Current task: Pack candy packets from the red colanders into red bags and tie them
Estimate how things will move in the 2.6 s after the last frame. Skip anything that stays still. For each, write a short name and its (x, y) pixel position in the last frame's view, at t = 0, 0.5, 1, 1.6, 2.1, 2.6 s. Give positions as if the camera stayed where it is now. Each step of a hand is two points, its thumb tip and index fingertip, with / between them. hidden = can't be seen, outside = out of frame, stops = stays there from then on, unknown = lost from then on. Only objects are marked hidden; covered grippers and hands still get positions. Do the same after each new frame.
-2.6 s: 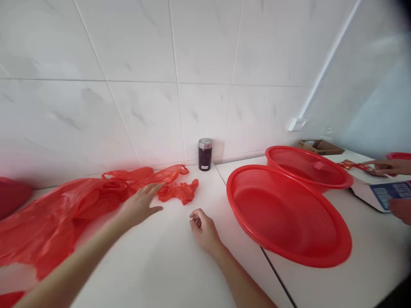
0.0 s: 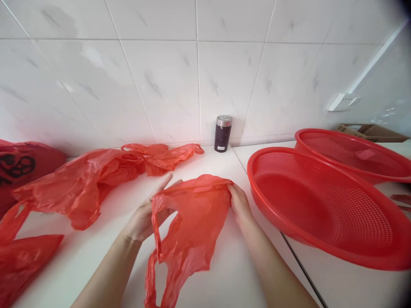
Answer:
red plastic bag: (191, 224) (196, 227) (202, 229) (196, 207) (184, 230) (182, 207)
right hand: (227, 182)/(221, 180) (209, 198)/(213, 182) (211, 201)/(212, 180) (220, 203)/(215, 179) (209, 224)/(188, 204) (201, 205)/(190, 200)

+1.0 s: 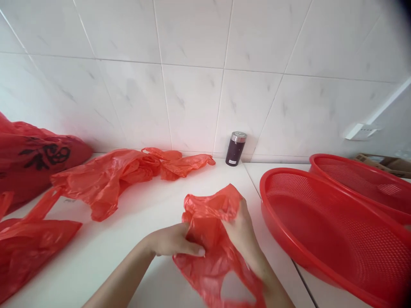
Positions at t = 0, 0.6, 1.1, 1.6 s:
red plastic bag: (212, 240) (206, 217) (193, 238) (194, 214)
left hand: (202, 246)/(199, 243) (195, 208)/(202, 198) (180, 199)/(184, 194) (174, 196)/(179, 193)
right hand: (223, 212)/(226, 191) (231, 216)/(227, 191) (217, 237)/(199, 212) (213, 215)/(203, 208)

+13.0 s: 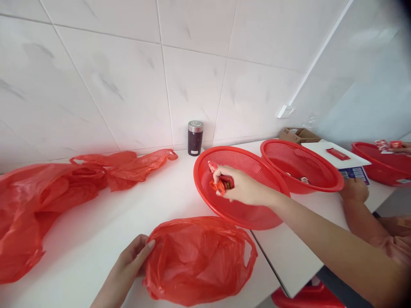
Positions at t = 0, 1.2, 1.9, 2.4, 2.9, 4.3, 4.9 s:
red plastic bag: (198, 260) (215, 269) (192, 252) (125, 260) (136, 236) (138, 248) (156, 272)
left hand: (157, 239)/(152, 256) (116, 231)/(114, 230) (94, 193)/(97, 194) (92, 180)/(107, 140) (138, 169)/(140, 193) (96, 233)/(119, 224) (141, 271)/(154, 242)
right hand: (223, 193)/(216, 188) (264, 222)/(253, 219) (271, 210)/(261, 203) (179, 131)/(162, 129) (140, 166)/(133, 162) (176, 219)/(176, 230) (182, 244)/(178, 226)

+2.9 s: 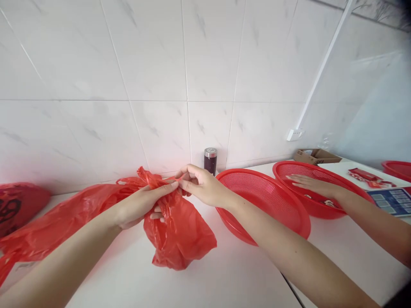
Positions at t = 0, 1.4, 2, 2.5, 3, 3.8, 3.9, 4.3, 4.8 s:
red plastic bag: (179, 229) (173, 248) (184, 278) (171, 280) (172, 275) (173, 268) (173, 268) (175, 266) (159, 287)
left hand: (181, 183)/(180, 200) (146, 232)/(158, 229) (173, 274)/(181, 251) (170, 266)/(152, 273) (166, 257)/(151, 271) (169, 252)/(161, 259) (168, 255)/(160, 258) (166, 258)/(160, 257) (123, 271)/(133, 287)
right hand: (180, 182)/(176, 180) (201, 227)/(202, 234) (205, 255)/(200, 239) (190, 262)/(180, 254) (191, 251)/(184, 241) (193, 244)/(183, 238) (193, 242)/(183, 239) (192, 241)/(184, 238) (184, 241)/(179, 231)

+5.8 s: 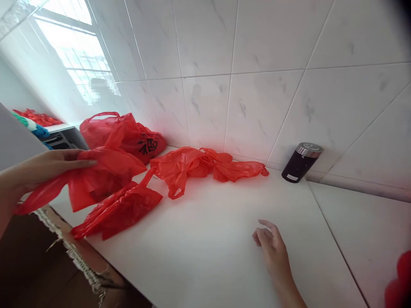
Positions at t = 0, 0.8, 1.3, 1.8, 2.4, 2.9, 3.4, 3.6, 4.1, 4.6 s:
red plastic bag: (236, 170) (236, 170) (251, 171) (282, 213) (272, 223) (272, 217) (254, 203) (256, 204) (262, 213) (262, 213)
left hand: (98, 158)/(101, 160) (206, 171)/(207, 167) (252, 162)/(249, 163) (242, 193)/(236, 196) (243, 216)/(251, 218) (260, 217)/(265, 212) (229, 184)/(230, 182) (237, 190)/(234, 183) (243, 199)/(242, 195) (240, 196)/(244, 197)
right hand: (259, 228)/(258, 223) (256, 228)/(256, 224) (271, 223)/(267, 219) (318, 227)/(323, 233) (311, 251)/(306, 244) (287, 228)/(281, 218) (318, 231)/(299, 213) (310, 225)/(296, 212) (315, 231)/(303, 216) (317, 234)/(294, 218)

